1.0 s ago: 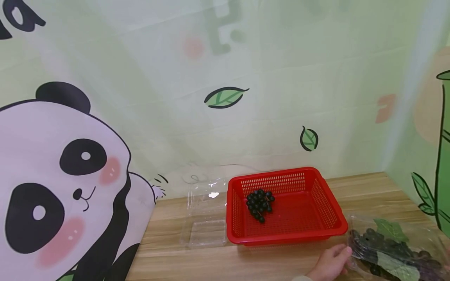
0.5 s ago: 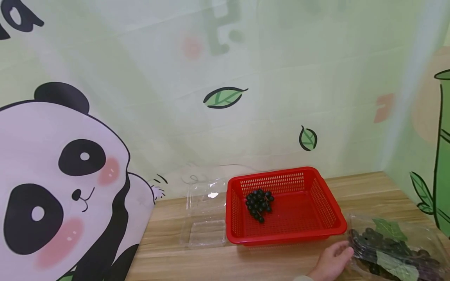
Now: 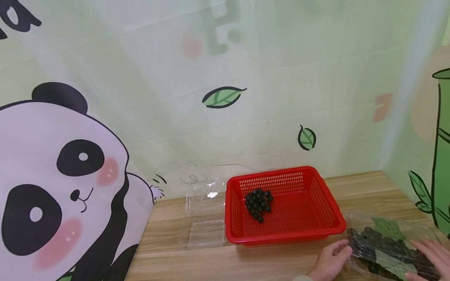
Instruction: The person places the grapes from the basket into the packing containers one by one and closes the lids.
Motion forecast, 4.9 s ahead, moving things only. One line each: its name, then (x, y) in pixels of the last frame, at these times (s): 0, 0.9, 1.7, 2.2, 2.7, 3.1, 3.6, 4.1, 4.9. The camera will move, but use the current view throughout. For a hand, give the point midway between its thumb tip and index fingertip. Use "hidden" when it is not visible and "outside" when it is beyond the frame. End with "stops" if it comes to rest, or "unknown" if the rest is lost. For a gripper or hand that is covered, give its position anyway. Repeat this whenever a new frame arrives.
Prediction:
right hand: (391, 243) (368, 249) (363, 247) (368, 252) (368, 255) (367, 251) stops

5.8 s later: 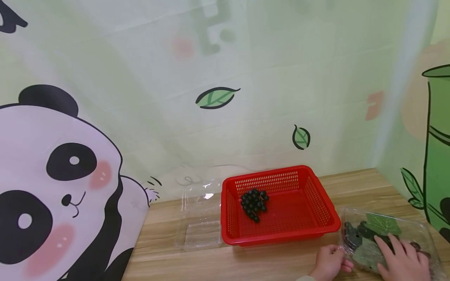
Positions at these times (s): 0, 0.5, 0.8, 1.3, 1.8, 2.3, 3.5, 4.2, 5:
right hand: (363, 246) (364, 250) (363, 253) (364, 254) (366, 245) (358, 275) (339, 238) (335, 248) (342, 262)

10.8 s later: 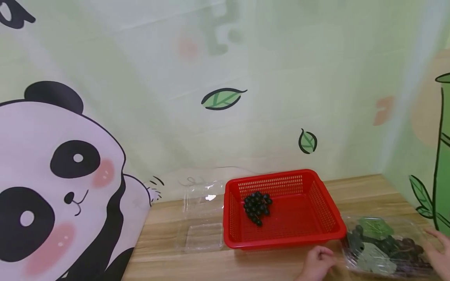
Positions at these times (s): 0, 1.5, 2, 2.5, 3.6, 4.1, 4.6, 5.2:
left hand: (324, 247) (302, 245) (277, 215) (258, 192) (243, 189) unknown

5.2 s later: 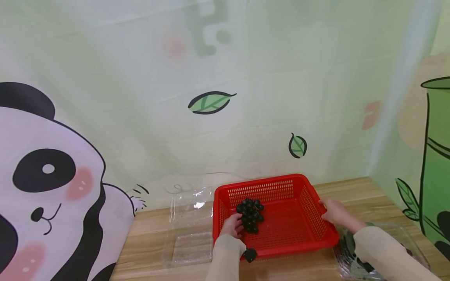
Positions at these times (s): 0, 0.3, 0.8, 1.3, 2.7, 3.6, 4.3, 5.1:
bunch of dark grapes: (250, 214) (252, 215) (254, 217) (255, 216) (257, 223) (258, 224) (259, 225) (263, 213)
left hand: (237, 210) (241, 211) (242, 213) (241, 207) (244, 210) (244, 209) (249, 209) (252, 198)

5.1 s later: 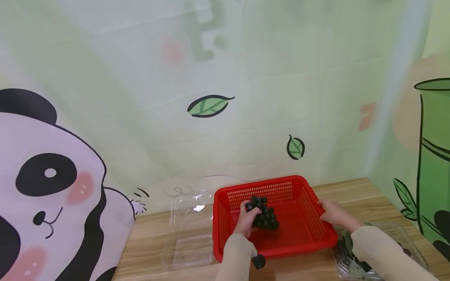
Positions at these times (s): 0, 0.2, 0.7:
bunch of dark grapes: (262, 214) (262, 210) (257, 202)
left hand: (251, 200) (250, 196) (245, 188)

